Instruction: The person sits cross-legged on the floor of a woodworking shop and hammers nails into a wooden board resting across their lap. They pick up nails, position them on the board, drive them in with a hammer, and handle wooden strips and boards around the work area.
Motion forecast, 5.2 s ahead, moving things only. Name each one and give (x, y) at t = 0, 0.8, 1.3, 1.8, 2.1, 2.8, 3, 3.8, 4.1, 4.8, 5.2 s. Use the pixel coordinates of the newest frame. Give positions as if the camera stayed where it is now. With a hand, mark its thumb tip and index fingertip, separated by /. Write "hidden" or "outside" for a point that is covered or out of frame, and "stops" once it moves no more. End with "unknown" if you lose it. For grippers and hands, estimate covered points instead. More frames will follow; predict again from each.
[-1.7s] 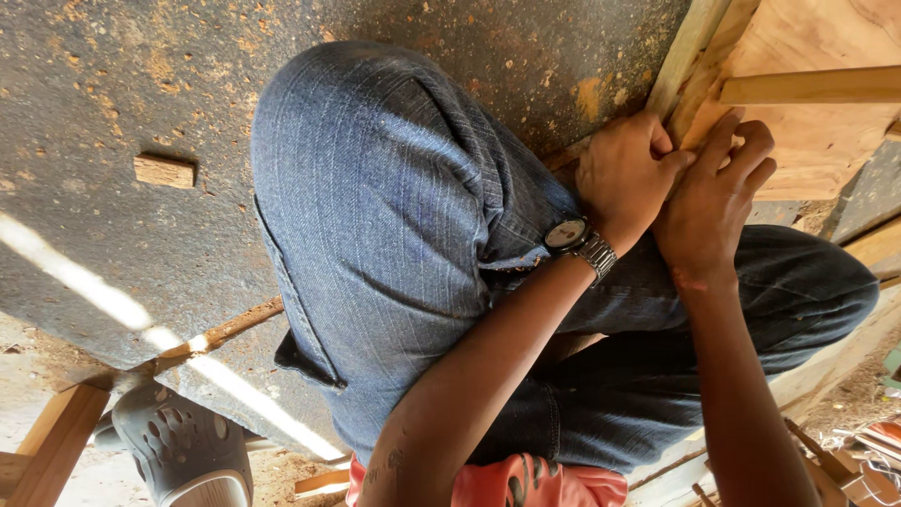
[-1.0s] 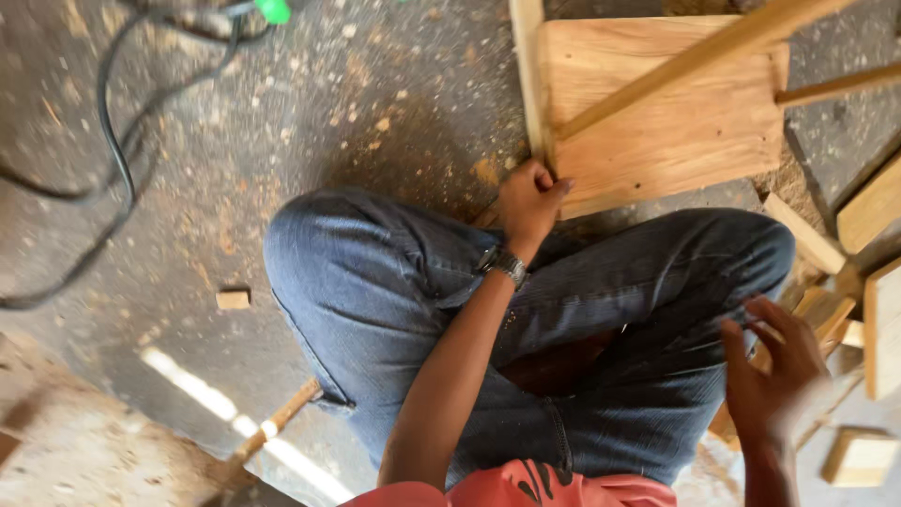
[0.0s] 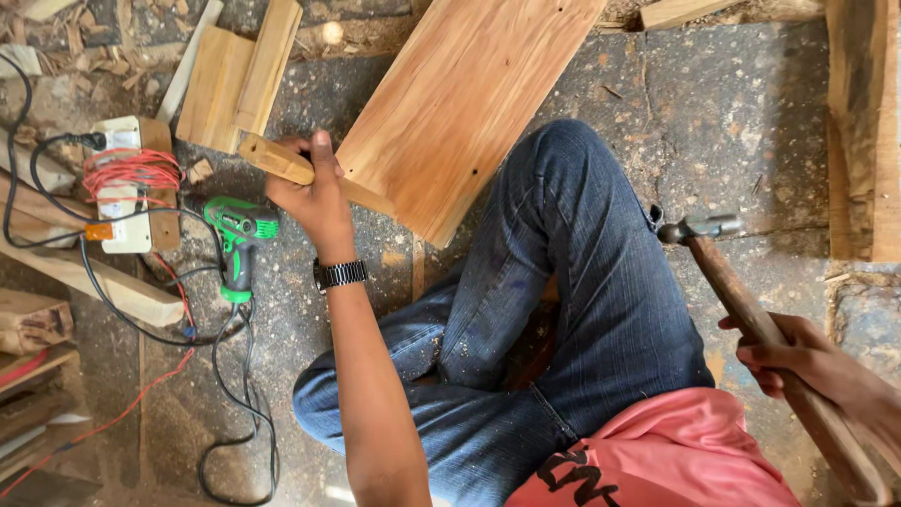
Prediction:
hammer with wooden handle: (760, 331) (582, 270) (520, 236) (467, 104) (451, 128) (418, 197) (449, 155) (780, 227) hidden hidden hidden
tapered wooden leg: (313, 175) (326, 173) (363, 139) (368, 137) (400, 130) (364, 154) (360, 156) (420, 109) stops
left hand: (320, 134)/(315, 152) (349, 167)/(327, 151) (372, 131)/(370, 136) (360, 131)/(360, 132) (391, 131)/(380, 128) (370, 139)/(368, 146) (372, 141)/(368, 140) (424, 199)/(395, 201) (473, 181)/(467, 201) (462, 176)/(453, 187) (431, 176)/(415, 170)
right hand: (730, 356)/(719, 326) (564, 366)/(542, 313) (516, 286)/(518, 253) (479, 189)/(498, 167) (458, 203)/(477, 175) (427, 237)/(437, 194) (461, 238)/(468, 192) (770, 253)/(776, 253) (736, 242)/(742, 224) (753, 244)/(774, 219) (764, 246)/(795, 217)

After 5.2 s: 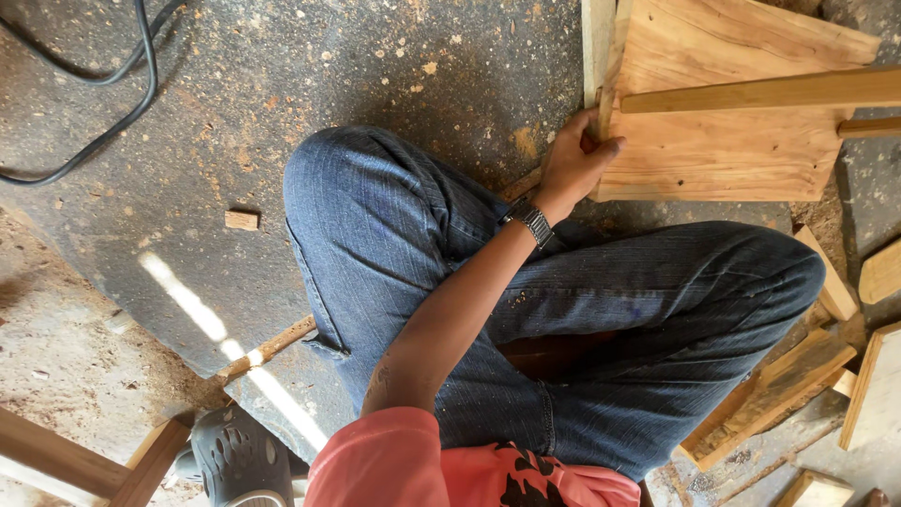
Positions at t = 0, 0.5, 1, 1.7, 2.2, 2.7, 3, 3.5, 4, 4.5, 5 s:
left hand: (629, 140)/(612, 108) (625, 147)/(604, 110) (621, 165)/(604, 147) (629, 170)/(620, 169) (632, 157)/(622, 153) (625, 153)/(616, 152) (620, 152)/(610, 152) (618, 149)/(585, 152) (600, 146)/(595, 100) (591, 141)/(625, 56) (568, 127)/(590, 84)
right hand: (673, 412)/(695, 411) (697, 392)/(725, 394) (743, 286)/(816, 271) (603, 212)/(642, 142) (608, 196)/(644, 132) (606, 183)/(637, 133) (602, 191)/(628, 136) (601, 189)/(631, 134) (586, 203)/(612, 128) (572, 203)/(598, 137) (665, 380)/(677, 379)

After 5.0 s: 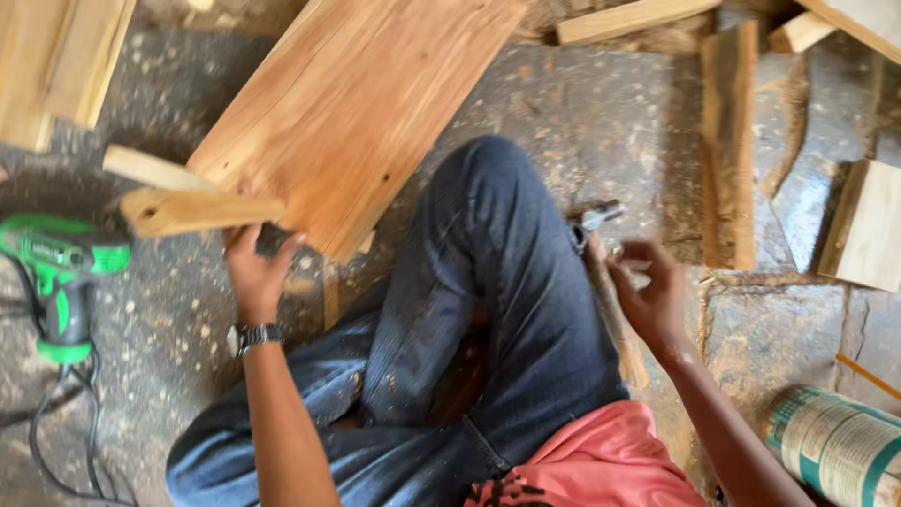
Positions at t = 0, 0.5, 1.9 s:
hammer with wooden handle: (614, 303) (613, 296) (445, 238)
left hand: (305, 233)/(277, 203) (304, 227)/(246, 190) (268, 227)/(142, 222)
right hand: (591, 260)/(604, 243) (607, 324)/(603, 310) (475, 282)/(476, 216)

